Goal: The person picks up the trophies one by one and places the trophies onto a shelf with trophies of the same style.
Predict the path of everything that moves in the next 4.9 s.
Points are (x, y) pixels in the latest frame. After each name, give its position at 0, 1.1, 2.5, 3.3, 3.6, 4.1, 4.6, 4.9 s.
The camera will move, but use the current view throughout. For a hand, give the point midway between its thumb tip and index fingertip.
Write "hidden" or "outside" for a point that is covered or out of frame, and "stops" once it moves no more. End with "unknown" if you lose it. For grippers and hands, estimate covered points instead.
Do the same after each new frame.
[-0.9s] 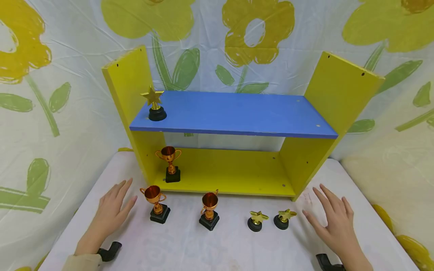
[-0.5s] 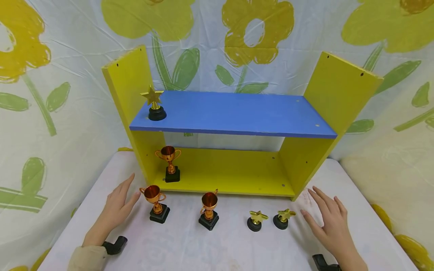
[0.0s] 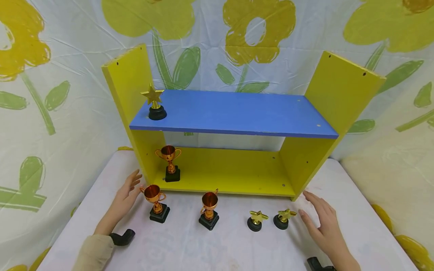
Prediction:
left hand: (148, 178) (158, 184) stops
right hand: (309, 201) (296, 205) (292, 211) (294, 212) (294, 211) (294, 210) (292, 207) (291, 205)

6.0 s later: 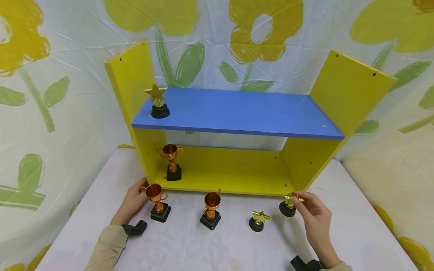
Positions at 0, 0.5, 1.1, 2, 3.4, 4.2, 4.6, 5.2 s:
gold star trophy with black base: (290, 205) (293, 200) (297, 191) (295, 175) (286, 151) (272, 133) (265, 123) (251, 111)
right hand: (302, 197) (306, 191) (312, 180) (310, 163) (300, 135) (281, 113) (274, 103) (259, 90)

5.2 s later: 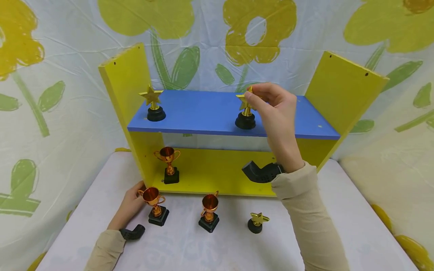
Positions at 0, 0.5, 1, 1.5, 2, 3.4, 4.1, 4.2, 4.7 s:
gold star trophy with black base: (246, 112) (236, 106) (232, 108) stops
right hand: (254, 91) (243, 86) (239, 91) (239, 92) (240, 92) (268, 102) (286, 125) (289, 128) (297, 145)

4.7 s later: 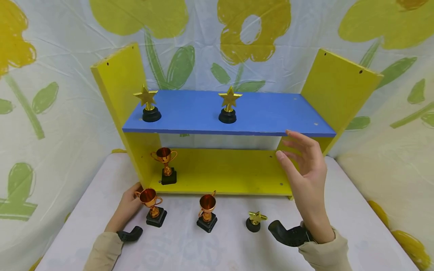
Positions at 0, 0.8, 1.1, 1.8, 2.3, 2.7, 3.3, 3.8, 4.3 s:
right hand: (293, 144) (296, 173) (296, 178) (278, 189) (266, 199) (263, 205) (264, 215) stops

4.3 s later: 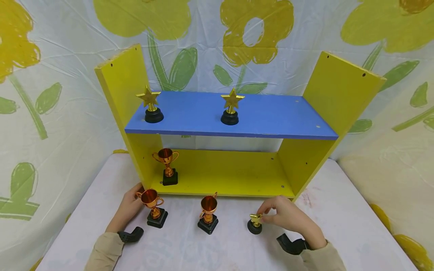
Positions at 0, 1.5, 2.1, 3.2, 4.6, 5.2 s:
gold star trophy with black base: (256, 223) (258, 215) (260, 211) (265, 202) (276, 197) (283, 192)
right hand: (264, 218) (268, 211) (270, 205) (278, 192) (289, 185) (296, 180)

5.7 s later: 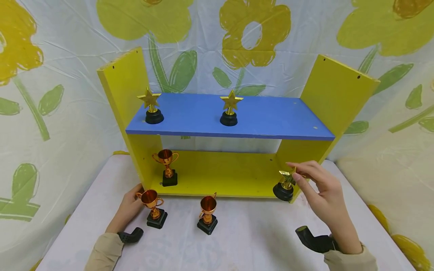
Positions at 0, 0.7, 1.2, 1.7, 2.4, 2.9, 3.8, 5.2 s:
gold star trophy with black base: (285, 185) (290, 177) (293, 169) (299, 156) (304, 138) (307, 121) (305, 114) (306, 114)
right hand: (299, 172) (305, 162) (309, 154) (315, 138) (320, 120) (325, 104) (319, 98) (331, 103)

